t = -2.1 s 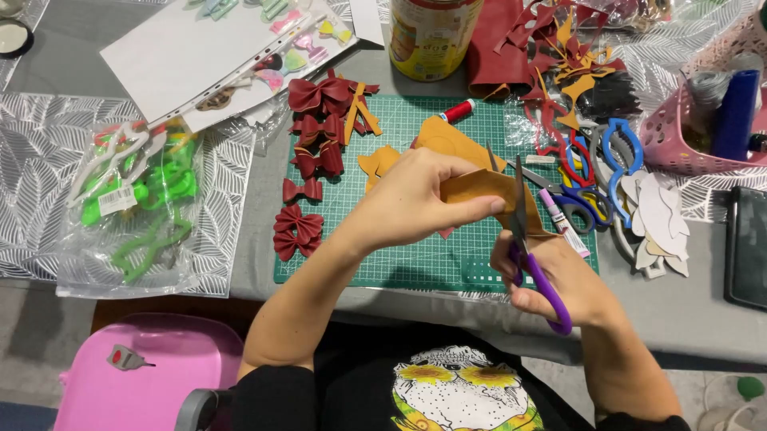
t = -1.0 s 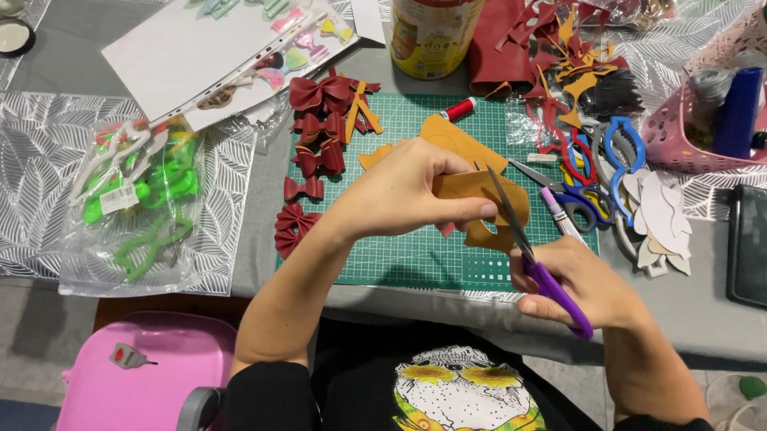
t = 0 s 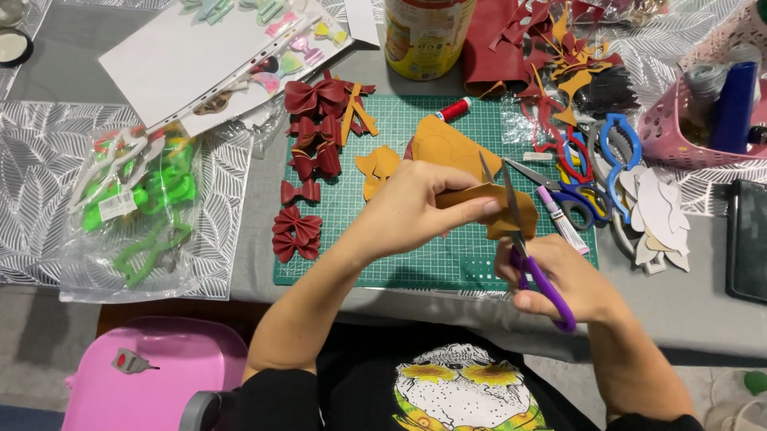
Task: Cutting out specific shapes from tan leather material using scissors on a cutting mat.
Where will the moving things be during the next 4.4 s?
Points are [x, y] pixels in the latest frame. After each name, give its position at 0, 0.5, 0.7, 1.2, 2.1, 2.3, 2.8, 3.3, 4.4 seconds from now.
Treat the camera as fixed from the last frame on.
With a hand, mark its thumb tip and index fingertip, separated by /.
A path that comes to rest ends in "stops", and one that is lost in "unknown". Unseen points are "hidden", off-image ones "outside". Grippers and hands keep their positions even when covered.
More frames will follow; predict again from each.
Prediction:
purple-handled scissors: [523, 249] [505, 251] [505, 248] [508, 246] [514, 243] [547, 214] [555, 184] [494, 239] [501, 247]
tan leather bow-shaped piece: [479, 198] [482, 199] [485, 199] [483, 199] [482, 200] [479, 202] [479, 156] [475, 136] [492, 150]
jagged tan leather offcut: hidden hidden hidden hidden hidden [496, 225] [473, 230] stops
left hand: [488, 204]/[489, 212] [490, 202]/[494, 210] [494, 203]/[498, 210] [492, 203]/[492, 212] [486, 204]/[480, 218] [494, 215]/[490, 221] [492, 188]/[478, 180] [486, 167]/[482, 178] [488, 186]/[490, 189]
right hand: [504, 304]/[513, 286] [479, 298]/[473, 278] [478, 292]/[471, 277] [475, 285]/[483, 287] [489, 272]/[495, 282] [513, 242]/[508, 250] [501, 198]/[504, 197] [468, 278]/[466, 251] [468, 277]/[478, 266]

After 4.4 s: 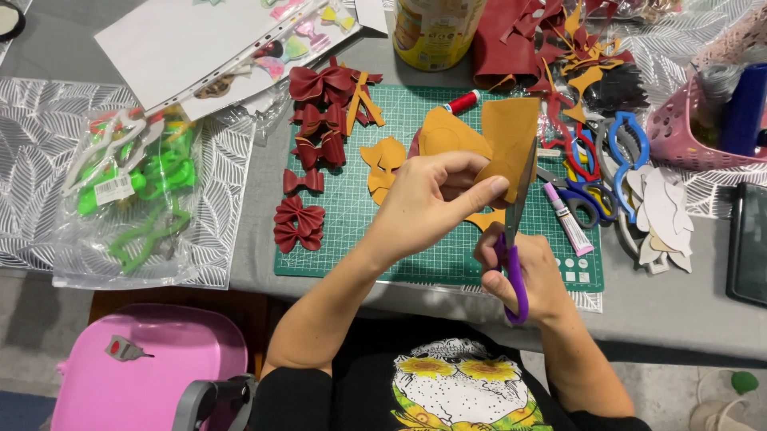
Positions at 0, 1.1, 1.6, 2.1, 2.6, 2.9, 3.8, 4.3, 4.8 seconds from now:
tan leather bow-shaped piece: [508, 144] [522, 161] [523, 166] [530, 178] [530, 181] [527, 181] [509, 189] [510, 186] [511, 178]
left hand: [503, 180]/[504, 184] [504, 190]/[508, 196] [500, 195]/[505, 199] [505, 199]/[510, 207] [502, 202]/[506, 210] [502, 195]/[505, 203] [500, 197]/[495, 206] [511, 197]/[507, 197] [508, 186]/[508, 187]
right hand: [475, 272]/[484, 261] [497, 288]/[486, 260] [491, 280]/[498, 271] [497, 287]/[496, 272] [496, 280]/[506, 277] [491, 278]/[504, 276] [478, 277]/[485, 268] [479, 272]/[489, 267] [486, 276]/[480, 267]

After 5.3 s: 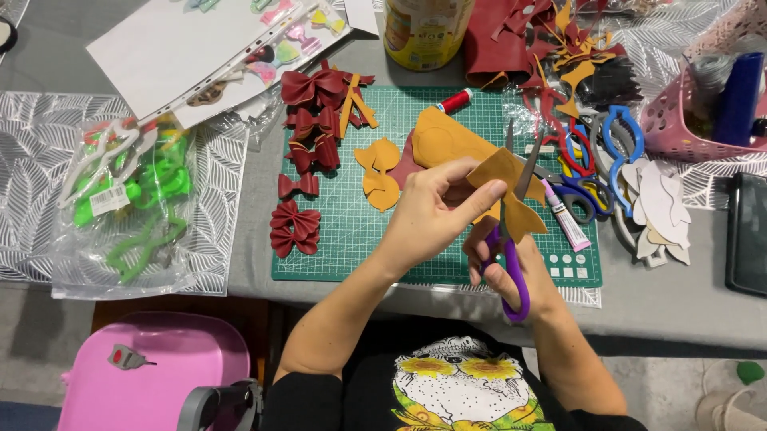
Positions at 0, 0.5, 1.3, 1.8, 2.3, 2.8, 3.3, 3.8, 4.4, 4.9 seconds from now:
purple-handled scissors: [506, 237] [507, 240] [507, 241] [507, 245] [509, 241] [513, 241] [514, 239] [520, 235] [524, 237] [524, 241]
tan leather bow-shaped piece: [501, 177] [496, 174] [487, 182] [488, 189] [487, 196] [486, 200] [484, 197] [494, 175] [491, 182] [489, 186]
left hand: [495, 188]/[495, 189] [503, 174]/[505, 175] [498, 180]/[502, 179] [496, 188]/[499, 190] [498, 201]/[501, 200] [497, 205]/[500, 206] [496, 197]/[497, 193] [495, 184]/[498, 184] [490, 188]/[492, 192] [487, 192]/[493, 197]
right hand: [482, 272]/[474, 262] [478, 267]/[479, 269] [476, 274]/[488, 276] [479, 275]/[482, 271] [484, 281]/[490, 280] [490, 276]/[501, 276] [488, 274]/[498, 279] [491, 273]/[495, 269] [507, 290]/[506, 267] [506, 287]/[514, 271]

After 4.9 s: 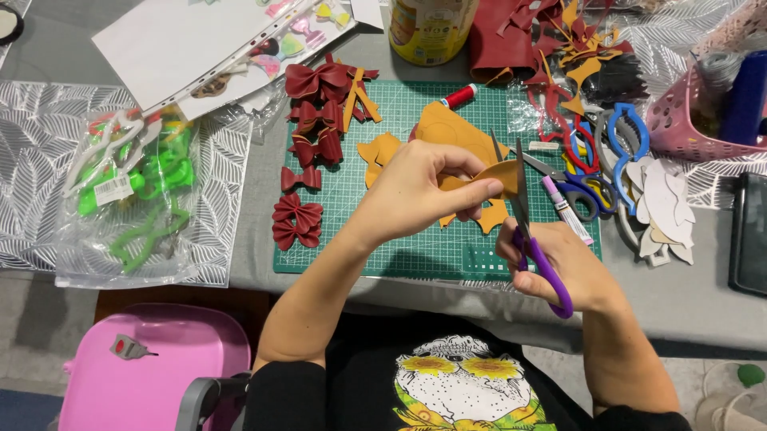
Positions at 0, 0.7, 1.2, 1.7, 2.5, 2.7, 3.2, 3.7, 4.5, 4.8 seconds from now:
purple-handled scissors: [527, 237] [532, 245] [536, 248] [535, 244] [517, 231] [516, 231] [520, 235] [560, 234] [568, 240] [568, 240]
tan leather bow-shaped piece: [494, 180] [491, 189] [493, 194] [495, 196] [514, 189] [513, 189] [508, 194] [432, 193] [412, 245] [408, 243]
left hand: [492, 186]/[497, 191] [502, 201]/[485, 218] [507, 206]/[485, 222] [508, 196]/[498, 213] [504, 191]/[510, 200] [506, 191]/[512, 202] [504, 192]/[503, 210] [432, 195]/[435, 208] [412, 247]/[414, 248] [405, 243]/[410, 245]
right hand: [509, 283]/[516, 267] [527, 297]/[537, 280] [526, 294]/[537, 278] [523, 290]/[536, 277] [490, 277]/[485, 262] [489, 269]/[486, 264] [487, 271]/[500, 278] [539, 269]/[558, 226] [483, 229]/[483, 216] [520, 165]/[515, 155]

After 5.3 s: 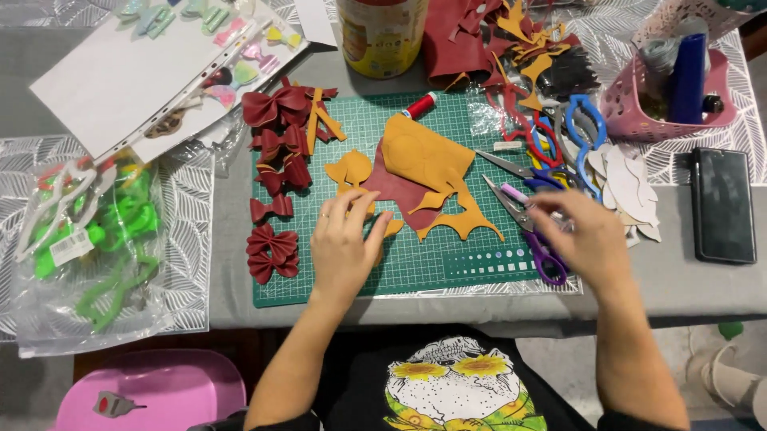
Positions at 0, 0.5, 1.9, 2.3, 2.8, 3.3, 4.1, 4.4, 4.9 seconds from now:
purple-handled scissors: [530, 233] [528, 228] [501, 269] [494, 238] [504, 258] [511, 254] stops
tan leather bow-shaped piece: [386, 233] [374, 252] stops
jagged tan leather offcut: [465, 218] [469, 217] [461, 170] [468, 173] [440, 167] [401, 160] [426, 181] [593, 167] [658, 203]
left hand: [389, 212]/[375, 196] [460, 195]/[484, 186] [462, 187]/[452, 190] [474, 194]/[464, 197] [437, 184]/[429, 188] [406, 176]/[410, 169] [430, 201]/[428, 199] [391, 224]/[406, 211] [386, 244]/[356, 224]
right hand: [530, 215]/[529, 204] [524, 244]/[527, 238] [497, 309]/[485, 300] [479, 274]/[475, 264] [489, 298]/[510, 278] [505, 208]/[510, 185] [441, 192]/[432, 175] [608, 176]/[603, 148] [590, 208]/[598, 192]

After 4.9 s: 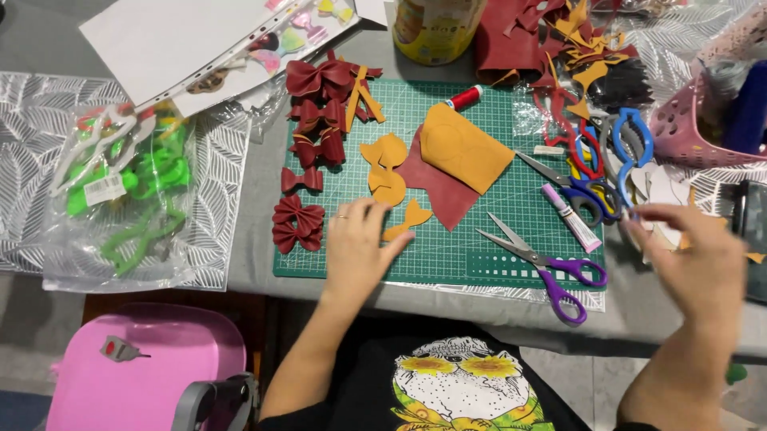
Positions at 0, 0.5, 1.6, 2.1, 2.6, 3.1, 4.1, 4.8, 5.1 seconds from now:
purple-handled scissors: [539, 261] [539, 261] [539, 263] [595, 307] [573, 213] [582, 233] [516, 248] stops
tan leather bow-shaped piece: [409, 219] [401, 186] hidden hidden hidden [394, 173] stops
tan leather sheet with traced outlines: [465, 148] [465, 148] [510, 135] [494, 148] [483, 164] [468, 155] [499, 158] stops
left hand: [414, 234]/[387, 209] [409, 195]/[398, 197] [491, 107]/[483, 104] [472, 115]/[472, 102] [460, 142]/[466, 111] [492, 180]/[489, 194] [512, 197]/[494, 174] [512, 198]/[491, 178] [512, 199]/[491, 180]
right hand: [627, 227]/[638, 212] [530, 255]/[537, 232] [556, 315]/[560, 268] [588, 325]/[578, 278] [520, 254]/[517, 196] [527, 263]/[520, 237] [494, 297]/[489, 276] [493, 292]/[498, 279] [493, 286]/[502, 280]

